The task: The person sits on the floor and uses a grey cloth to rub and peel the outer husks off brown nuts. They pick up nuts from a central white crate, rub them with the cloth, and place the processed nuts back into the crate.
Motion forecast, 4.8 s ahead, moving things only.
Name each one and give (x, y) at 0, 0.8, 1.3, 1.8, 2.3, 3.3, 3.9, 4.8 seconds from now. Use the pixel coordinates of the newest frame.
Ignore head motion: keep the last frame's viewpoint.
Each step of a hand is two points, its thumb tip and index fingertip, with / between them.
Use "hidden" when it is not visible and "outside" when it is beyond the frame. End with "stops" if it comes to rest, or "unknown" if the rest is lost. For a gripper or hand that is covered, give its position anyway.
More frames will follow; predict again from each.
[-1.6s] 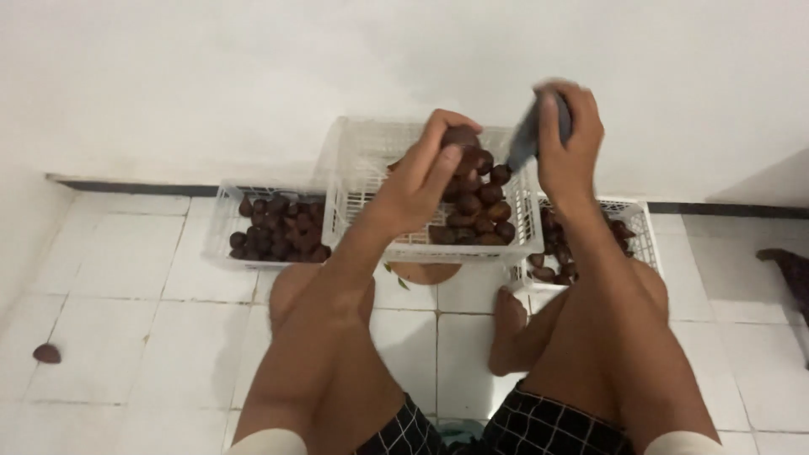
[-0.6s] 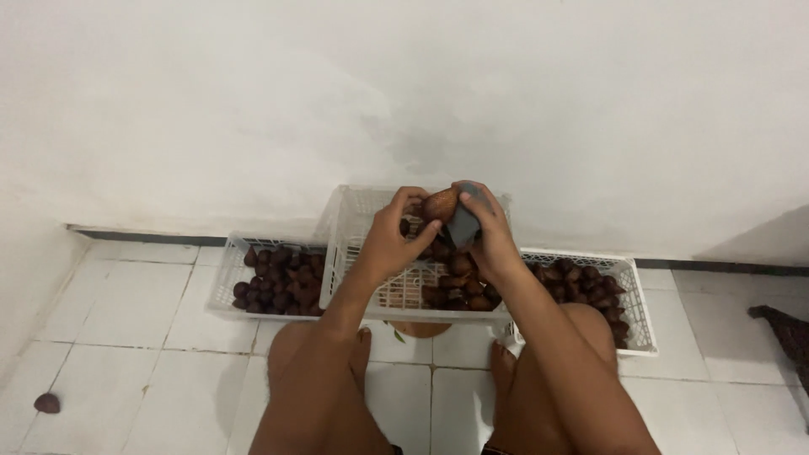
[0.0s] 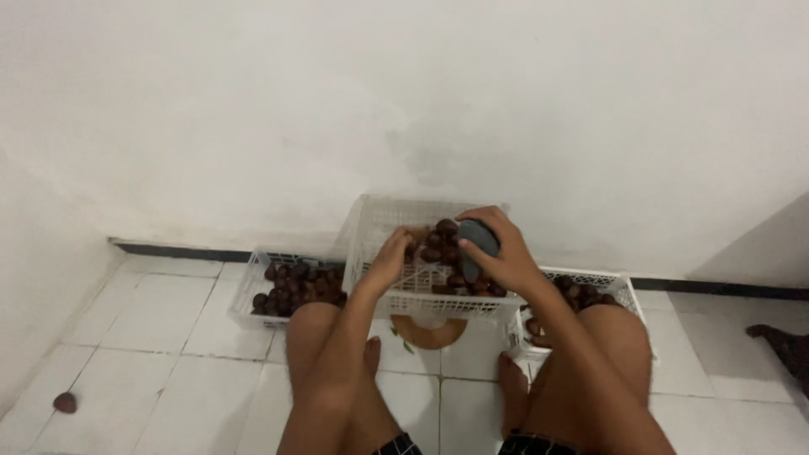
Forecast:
grey cloth: (477, 245) (464, 272) (484, 220) (485, 231) (489, 227) (480, 230) stops
brown pointed nut: (415, 238) (421, 228) (435, 221) (439, 215) (444, 218) (450, 219) stops
left hand: (415, 234)/(421, 229) (418, 218)/(429, 225) (415, 204)/(436, 221) (417, 197)/(440, 213) (423, 201)/(444, 217) (428, 203)/(448, 218) stops
right hand: (460, 240)/(456, 218) (455, 261)/(453, 243) (486, 203)/(487, 197) (482, 219)/(491, 206) (487, 214)/(494, 206) (470, 217)/(467, 215) stops

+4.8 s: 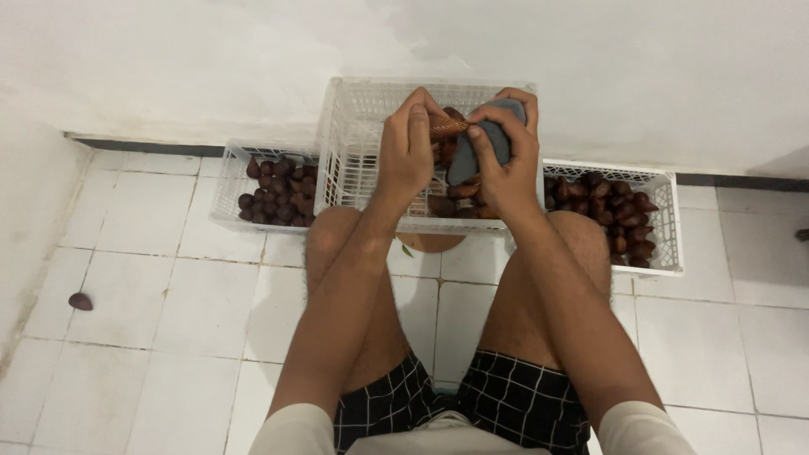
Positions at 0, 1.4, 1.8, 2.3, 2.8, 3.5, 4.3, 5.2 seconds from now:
grey cloth: (487, 139) (486, 140) (490, 139) (510, 126) (492, 140) (498, 131) (448, 170) (449, 174)
brown pointed nut: (444, 128) (447, 127) (447, 120) (462, 123) (465, 113) (463, 134) (412, 152) (415, 157)
left hand: (413, 102)/(446, 126) (417, 98)/(448, 123) (422, 103)/(446, 120) (450, 124)/(456, 108) (462, 126)/(462, 100) (457, 150)/(457, 114) (421, 171)/(420, 116) (419, 166)/(424, 122)
right hand: (471, 121)/(467, 117) (477, 119)/(472, 118) (497, 120)/(497, 102) (529, 100)/(508, 95) (500, 119)/(498, 96) (504, 109)/(512, 97) (431, 158)/(434, 141) (444, 148)/(440, 137)

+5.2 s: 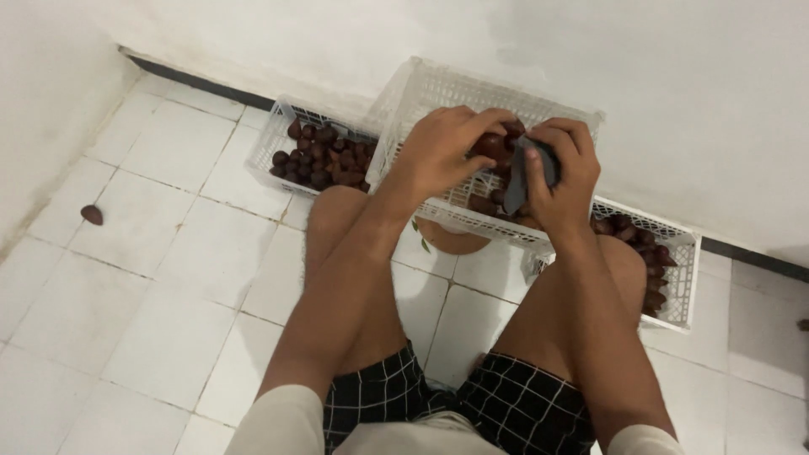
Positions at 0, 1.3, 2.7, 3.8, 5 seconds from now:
grey cloth: (527, 171) (561, 170) (603, 160) (502, 208) (510, 211)
brown pointed nut: (493, 147) hidden (556, 123) (298, 180) hidden
left hand: (493, 157)/(514, 115) (521, 177)/(558, 111) (559, 126)/(541, 118) (288, 172)/(293, 169) unknown
right hand: (531, 144)/(527, 133) (555, 158)/(550, 135) (612, 135)/(609, 121) (490, 200)/(487, 192) (495, 204)/(498, 184)

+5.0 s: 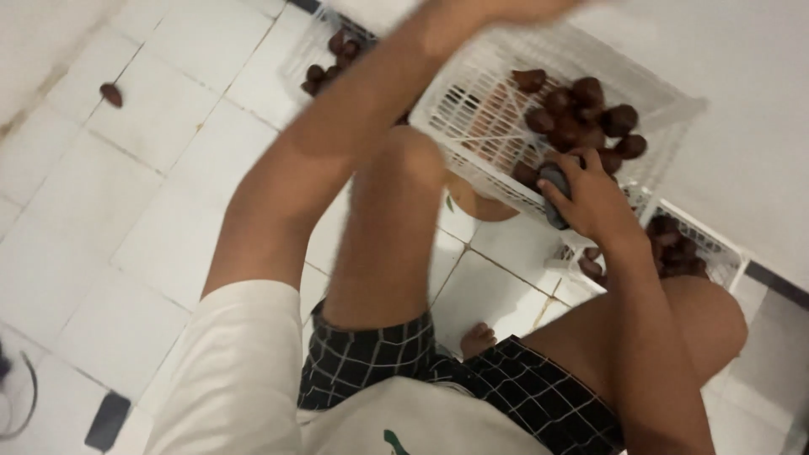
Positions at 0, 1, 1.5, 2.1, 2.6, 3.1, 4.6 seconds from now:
grey cloth: (555, 191) (645, 205) (662, 224) (607, 183) (592, 100) (571, 109) (608, 185)
brown pointed nut: (526, 173) (514, 173) (532, 147) (562, 9) hidden hidden (573, 147)
right hand: (541, 180)/(548, 158) (626, 200)/(643, 176) (649, 220)/(666, 197) (594, 178)/(614, 149) (566, 108)/(587, 79) (546, 109)/(570, 88) (688, 149)/(634, 161)

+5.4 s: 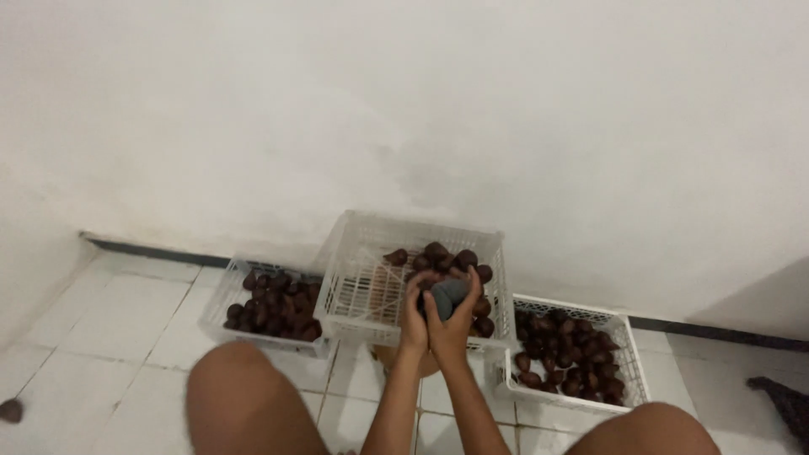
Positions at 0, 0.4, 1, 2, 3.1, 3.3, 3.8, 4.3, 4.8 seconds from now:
grey cloth: (447, 298) (470, 304) (462, 307) (469, 313) (484, 321) (476, 321) (471, 319) (469, 323) (452, 330)
brown pointed nut: (426, 298) (447, 291) (435, 315) (438, 307) (456, 312) (452, 310) (444, 316) (448, 310) (433, 313)
left hand: (417, 287)/(428, 272) (444, 288)/(454, 270) (442, 327)/(446, 297) (433, 295)/(431, 291) (451, 305)/(460, 298) (463, 320)/(461, 296) (448, 333)/(452, 298) (443, 299)/(444, 291) (422, 298)/(439, 321)
right hand: (430, 290)/(467, 268) (474, 285)/(469, 270) (449, 290)/(448, 278) (464, 297)/(464, 285) (491, 296)/(486, 285) (476, 294)/(472, 284) (469, 293)/(464, 283) (474, 293)/(468, 279) (445, 307)/(444, 290)

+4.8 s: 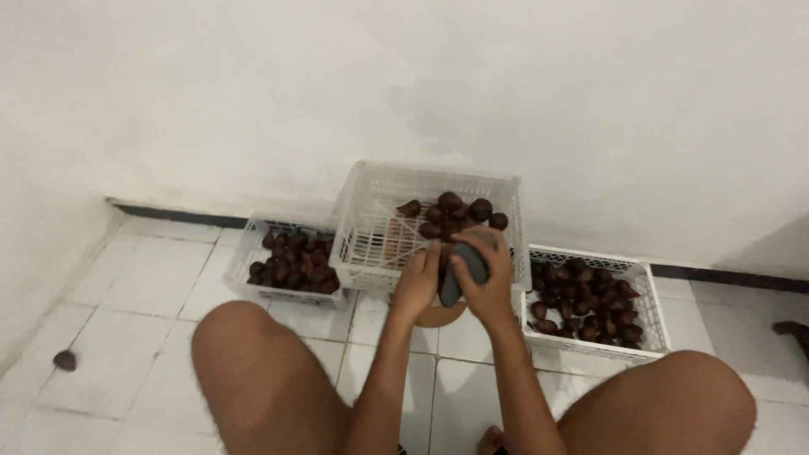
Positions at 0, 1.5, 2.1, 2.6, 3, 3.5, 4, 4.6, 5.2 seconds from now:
grey cloth: (463, 272) (475, 257) (484, 258) (484, 258) (482, 259) (490, 260) (490, 264) (487, 269) (461, 264)
left hand: (433, 244)/(451, 267) (434, 240)/(430, 238) (443, 241)/(442, 233) (452, 256)/(459, 233) (442, 255)/(452, 233) (466, 274)/(455, 243) (460, 275)/(461, 244) (466, 273)/(456, 241) (439, 250)/(440, 233)
right hand: (455, 249)/(454, 233) (471, 240)/(458, 229) (481, 237)/(469, 225) (482, 236)/(471, 222) (476, 237)/(471, 226) (480, 237)/(479, 227) (483, 241)/(479, 229) (479, 242)/(470, 231) (465, 242)/(462, 233)

